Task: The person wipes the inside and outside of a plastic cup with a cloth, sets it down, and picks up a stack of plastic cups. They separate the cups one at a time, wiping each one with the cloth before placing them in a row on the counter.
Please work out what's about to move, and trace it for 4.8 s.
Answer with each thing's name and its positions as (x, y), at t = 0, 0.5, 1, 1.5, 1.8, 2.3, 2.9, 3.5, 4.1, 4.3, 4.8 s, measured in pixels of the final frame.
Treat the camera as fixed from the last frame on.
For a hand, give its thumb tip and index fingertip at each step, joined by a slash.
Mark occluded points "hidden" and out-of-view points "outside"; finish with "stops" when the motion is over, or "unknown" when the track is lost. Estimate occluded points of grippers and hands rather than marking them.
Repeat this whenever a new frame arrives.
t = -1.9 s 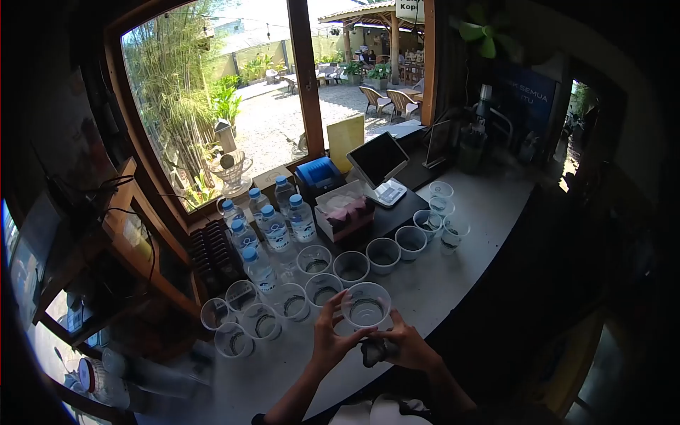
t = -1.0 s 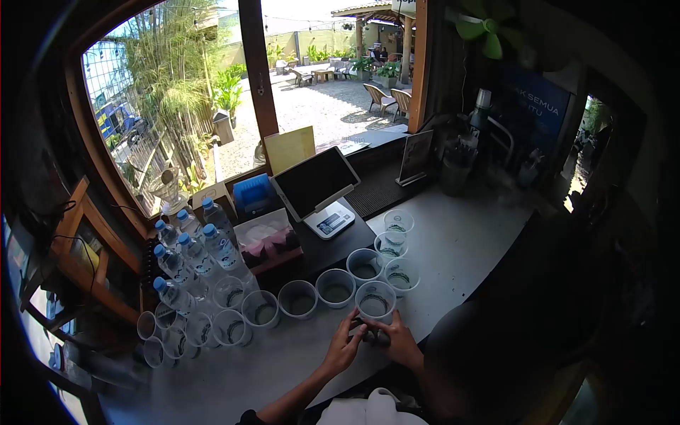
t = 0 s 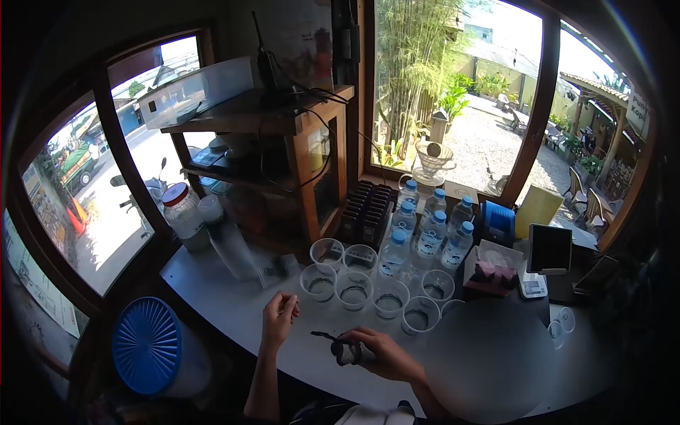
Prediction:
dark cloth: (348, 350) (282, 325) (286, 323) (313, 323) (316, 322) (313, 322) (346, 281) (347, 288) (342, 313) (354, 317) (472, 348)
clear plastic cup with logo: (283, 268) (272, 277) (271, 292) (301, 291) (301, 288) (301, 285) (294, 280) (317, 289) (317, 291) (342, 284) (431, 330)
clear plastic cup with logo: (274, 271) (262, 277) (246, 284) (264, 272) (256, 270) (276, 270) stops
left hand: (295, 298)/(297, 300) (254, 279)/(254, 279) (234, 275)/(236, 276) (265, 272)/(260, 272) (264, 273)/(250, 269) (259, 285)/(272, 275) (270, 276)/(297, 270) (294, 275)/(323, 274) (288, 286)/(320, 254) (310, 293)/(331, 265) (403, 305)/(440, 308)
right hand: (354, 361)/(341, 340) (290, 334)/(274, 316) (296, 331)/(273, 310) (316, 336)/(301, 310) (319, 334)/(302, 306) (310, 333)/(297, 306) (355, 292)/(347, 266) (329, 301)/(332, 275) (315, 318)/(339, 278) (340, 314)/(372, 281) (448, 346)/(482, 313)

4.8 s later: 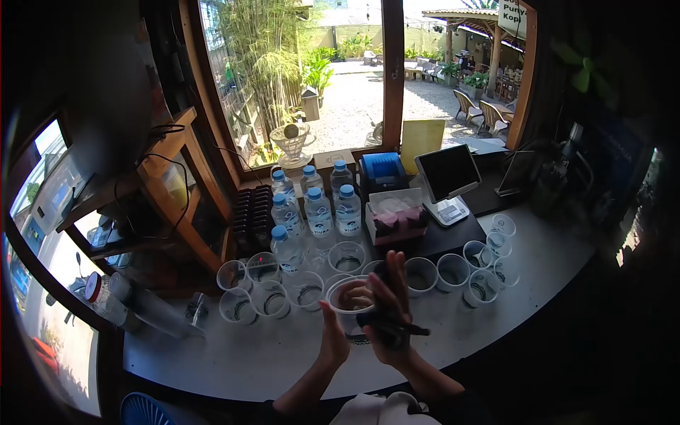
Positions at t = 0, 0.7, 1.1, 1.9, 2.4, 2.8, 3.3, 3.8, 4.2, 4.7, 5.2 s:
dark cloth: (388, 314) (504, 312) (534, 262) (557, 259) (542, 254) (518, 256) (520, 273) (512, 268) (559, 264) (572, 284) (532, 285)
clear plastic cup with logo: (353, 306) (480, 290) (521, 287) (518, 272) (521, 293) (509, 292) (491, 239) (492, 238) (544, 251) (558, 263) (539, 255)
left hand: (304, 299)/(349, 282) (442, 292)/(470, 270) (520, 305)/(484, 263) (494, 280)/(498, 258) (489, 267)/(515, 271) (483, 263)/(507, 270) (475, 244)/(484, 240) (480, 240)/(493, 236) (550, 269)/(521, 233) (553, 290)/(543, 247) (539, 277)/(528, 249)
right hand: (360, 323)/(379, 276) (489, 323)/(494, 300) (535, 263)/(515, 246) (554, 276)/(555, 245) (548, 253)/(535, 250) (525, 238)/(512, 240) (506, 293)/(511, 272) (500, 296)/(503, 282) (568, 265)/(560, 247) (558, 291)/(567, 274) (526, 290)/(530, 267)

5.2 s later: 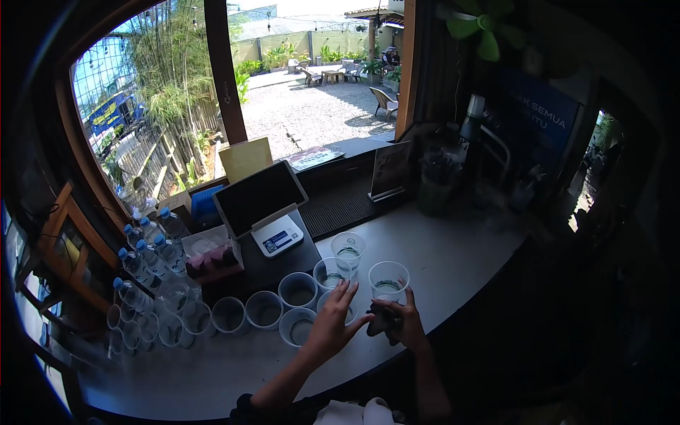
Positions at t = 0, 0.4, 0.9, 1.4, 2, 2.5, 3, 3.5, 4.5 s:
dark cloth: (385, 321) (375, 312) (343, 341) (168, 346) (111, 348) (79, 356) (130, 359) (271, 370) (322, 326)
clear plastic cup with logo: (389, 284) (372, 274) stops
clear plastic cup with logo: (103, 348) (103, 348) (103, 348) (103, 348) (97, 349) (80, 339) (125, 333) (225, 318) (311, 334)
left hand: (374, 320)/(356, 283) (366, 321)/(352, 290) (302, 327)/(291, 304) (120, 349)/(114, 340) (97, 356)/(98, 359) (84, 351)/(81, 348) (96, 335)/(110, 308) (181, 321)/(224, 310) (295, 320)/(306, 305)
right hand: (380, 325)/(375, 301) (369, 313)/(365, 293) (335, 351)/(339, 314) (169, 359)/(168, 321) (112, 355)/(111, 327) (87, 360)/(73, 345) (118, 357)/(116, 322) (241, 367)/(245, 342) (298, 319)/(318, 306)

